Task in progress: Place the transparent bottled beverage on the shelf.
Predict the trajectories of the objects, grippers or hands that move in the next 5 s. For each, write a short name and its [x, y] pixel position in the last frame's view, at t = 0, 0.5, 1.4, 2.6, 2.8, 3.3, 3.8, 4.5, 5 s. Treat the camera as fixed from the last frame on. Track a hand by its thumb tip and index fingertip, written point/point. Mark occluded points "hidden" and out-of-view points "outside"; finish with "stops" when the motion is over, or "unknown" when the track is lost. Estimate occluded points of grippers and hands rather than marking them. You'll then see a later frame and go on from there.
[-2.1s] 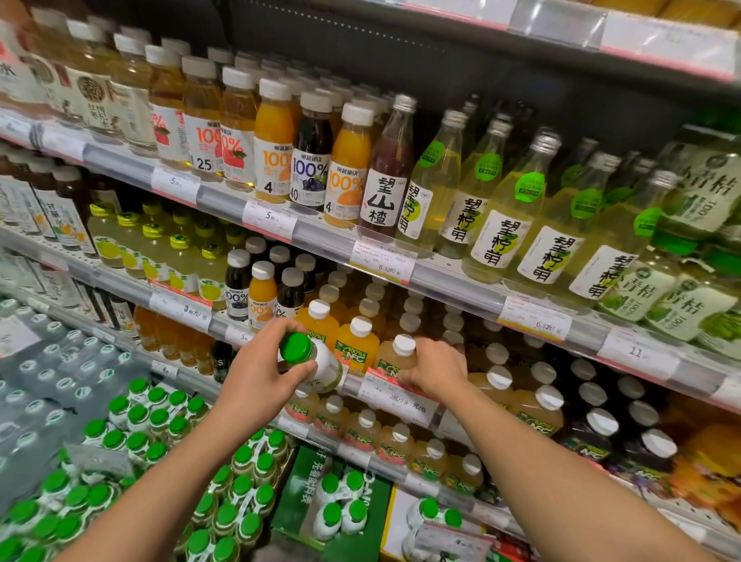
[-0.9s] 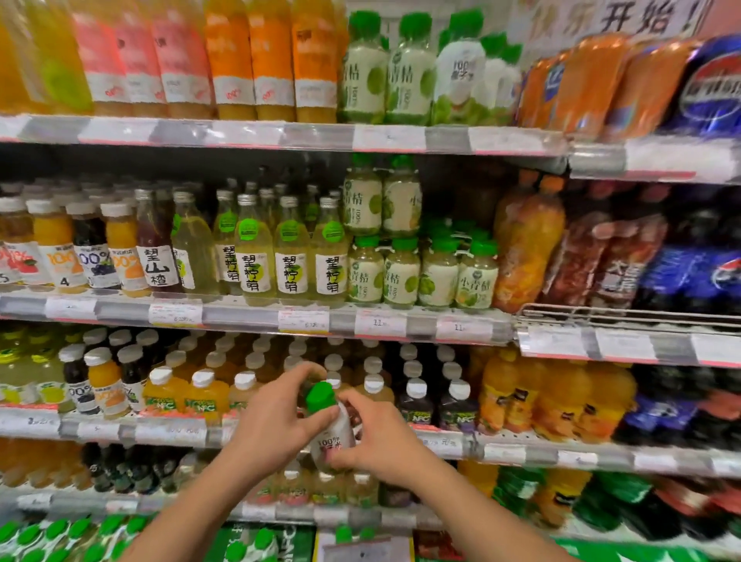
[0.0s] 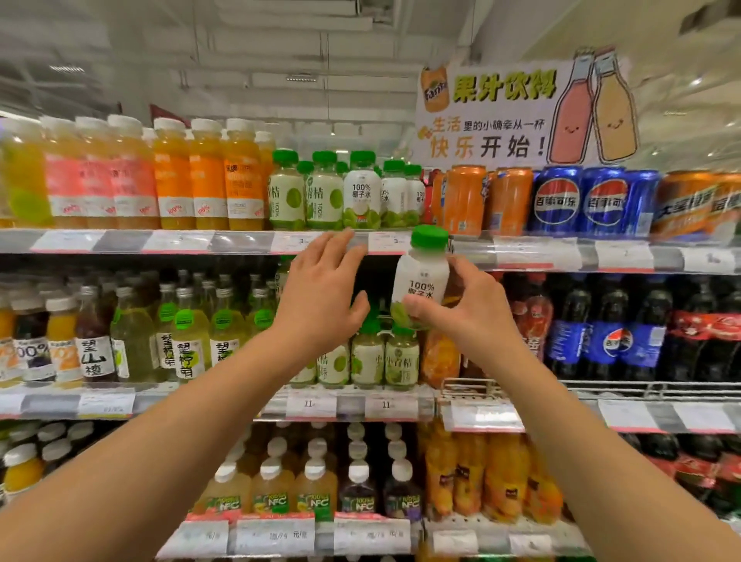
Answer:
white coconut water bottle with green cap: [420, 279] [420, 179] [403, 192] [397, 201] [397, 201] hidden hidden hidden hidden
left hand: [365, 293]/[359, 245] [367, 294]/[361, 250] [373, 290]/[365, 245] [238, 526]/[249, 462] outside/[73, 534] unknown
right hand: [405, 300]/[423, 262] [406, 193]/[434, 171] [403, 213]/[420, 191] [315, 495]/[312, 434] [169, 559]/[181, 469] outside outside outside outside

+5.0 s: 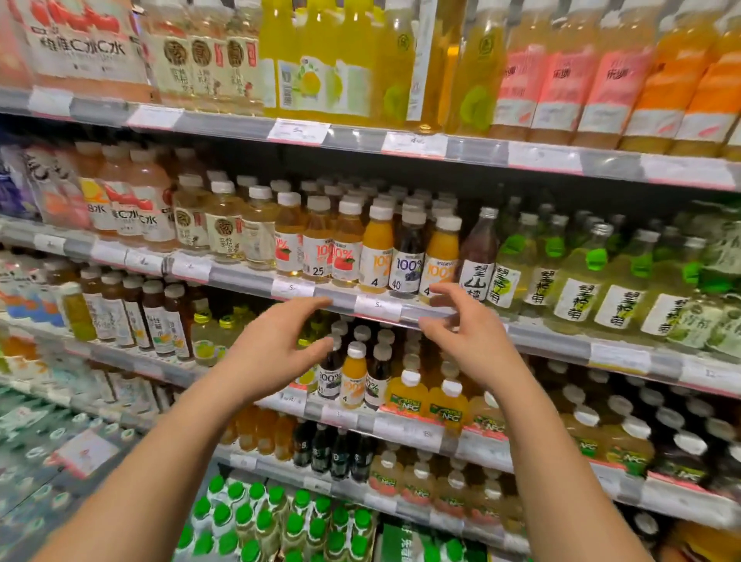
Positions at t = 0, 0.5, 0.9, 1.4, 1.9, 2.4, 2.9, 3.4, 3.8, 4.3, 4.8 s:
dark blueberry juice bottle with white cap: [406, 256] [406, 256] [406, 256] [406, 256] [407, 260] [394, 300] [402, 367] [377, 375] [350, 371] [350, 373] hidden
small orange juice bottle with white cap: [353, 375] [353, 375] [353, 375] [353, 375] [353, 375] [353, 375] [352, 386] [335, 373] [284, 361] [291, 361] [325, 353]
left hand: [335, 339]/[331, 291] [345, 341]/[343, 295] [333, 336]/[339, 292] [332, 332]/[341, 291] [330, 335]/[341, 295] [312, 364]/[326, 360] [360, 359]/[366, 345] [328, 359]/[335, 342] [277, 348]/[284, 328] [288, 342]/[293, 319] [336, 323]/[339, 296]
right hand: [422, 317]/[426, 285] [399, 234]/[416, 214] [408, 229]/[416, 232] [409, 224]/[421, 216] [404, 236]/[418, 213] [404, 292]/[420, 270] [410, 355]/[423, 337] [383, 361]/[392, 346] [354, 350]/[366, 344] [349, 348]/[357, 341] [332, 345]/[342, 327]

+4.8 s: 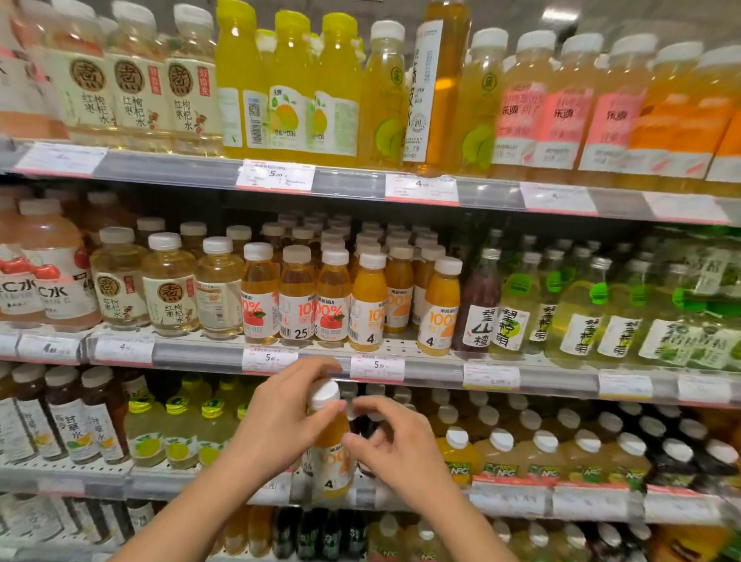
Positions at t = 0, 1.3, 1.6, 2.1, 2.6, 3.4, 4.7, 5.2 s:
small orange juice bottle with white cap: [330, 443] [424, 294] [406, 295] [398, 309] stops
tall amber drink bottle with white label: [433, 83] [433, 83] [433, 83] [433, 83] [433, 83] [433, 75] [421, 76] [416, 225]
left hand: [344, 404]/[342, 369] [347, 411]/[348, 369] [339, 415]/[348, 375] [335, 417]/[345, 392] [338, 420]/[344, 401] [341, 413]/[347, 395] [331, 421]/[342, 396] [278, 476]/[291, 431]
right hand: [344, 436]/[348, 405] [418, 287]/[444, 269] [395, 288]/[421, 273] [397, 292]/[415, 260] [400, 295]/[415, 261] [428, 64]/[467, 40] [372, 62]/[439, 47] [371, 224]/[450, 166]

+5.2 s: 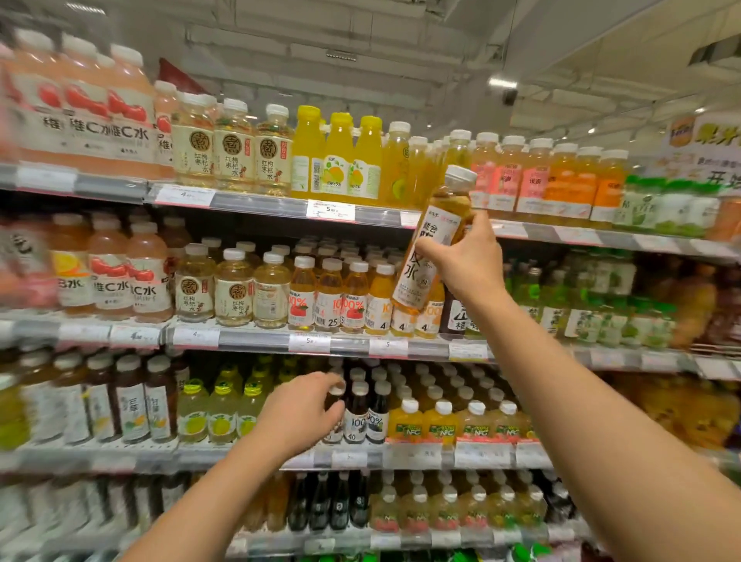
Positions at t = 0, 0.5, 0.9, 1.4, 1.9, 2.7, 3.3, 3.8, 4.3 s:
tall amber drink bottle with white label: [431, 241] [408, 402] [412, 498] [316, 479] [139, 518] [90, 436] [4, 409] outside outside
yellow-green drink bottle with white cap: [9, 414] [9, 414] [9, 414] [9, 414] [9, 414] outside outside outside outside
left hand: [345, 398]/[345, 376] [317, 518]/[319, 486] outside/[319, 543] outside/[211, 551] outside/[19, 544] outside outside outside outside
right hand: [414, 239]/[451, 212] [394, 423]/[418, 371] [399, 522]/[422, 464] [300, 497]/[322, 447] [118, 491]/[124, 500] [62, 453]/[90, 412] outside/[10, 387] outside outside

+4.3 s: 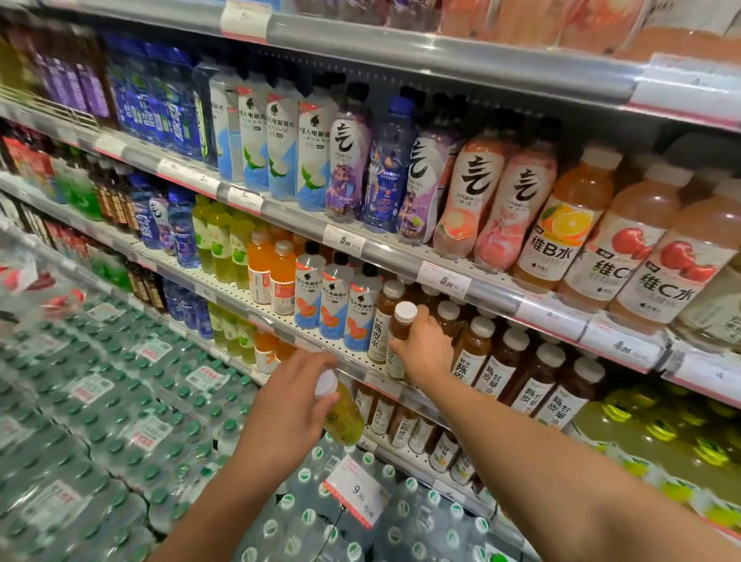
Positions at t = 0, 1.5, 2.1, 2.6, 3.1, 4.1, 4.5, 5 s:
yellow-green drink bottle with white cap: [338, 408] [349, 413] [351, 419] [359, 419] [364, 424] outside outside outside
left hand: [337, 396]/[337, 365] [347, 401]/[349, 370] [350, 405]/[353, 374] [359, 403]/[359, 371] [371, 408]/[371, 373] outside outside outside
right hand: [388, 339]/[416, 317] [444, 312]/[447, 313] [438, 314]/[445, 314] [437, 317]/[452, 329] [439, 329]/[451, 323] outside/[690, 517] outside outside

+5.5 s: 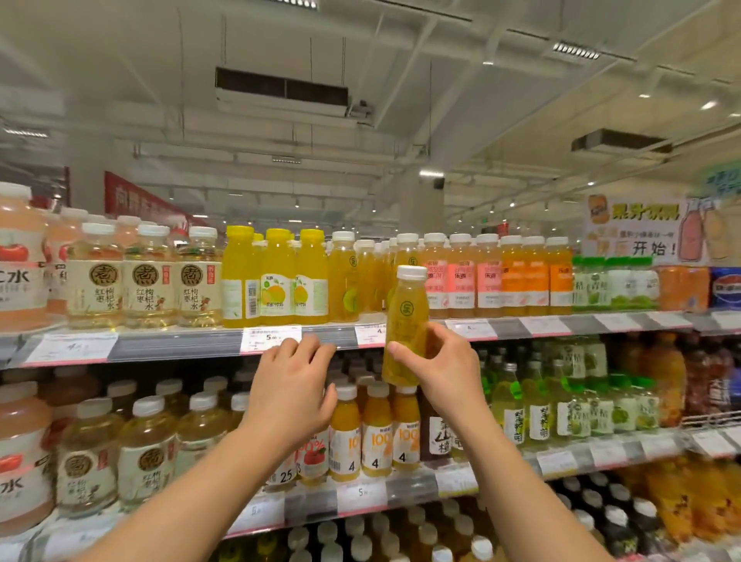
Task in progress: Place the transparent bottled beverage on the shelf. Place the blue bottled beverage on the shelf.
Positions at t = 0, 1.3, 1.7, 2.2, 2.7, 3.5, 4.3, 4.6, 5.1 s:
yellow-green drink bottle with white cap: [405, 327] [376, 276] [378, 276] [374, 274] [374, 274] [374, 274] hidden hidden hidden
left hand: [332, 387]/[326, 357] [335, 382]/[329, 354] [338, 383]/[332, 355] [334, 385]/[329, 350] [272, 471]/[279, 446] unknown
right hand: [388, 345]/[406, 331] [365, 301]/[391, 292] [368, 304]/[389, 303] [365, 329]/[375, 305] [285, 453]/[285, 432] unknown

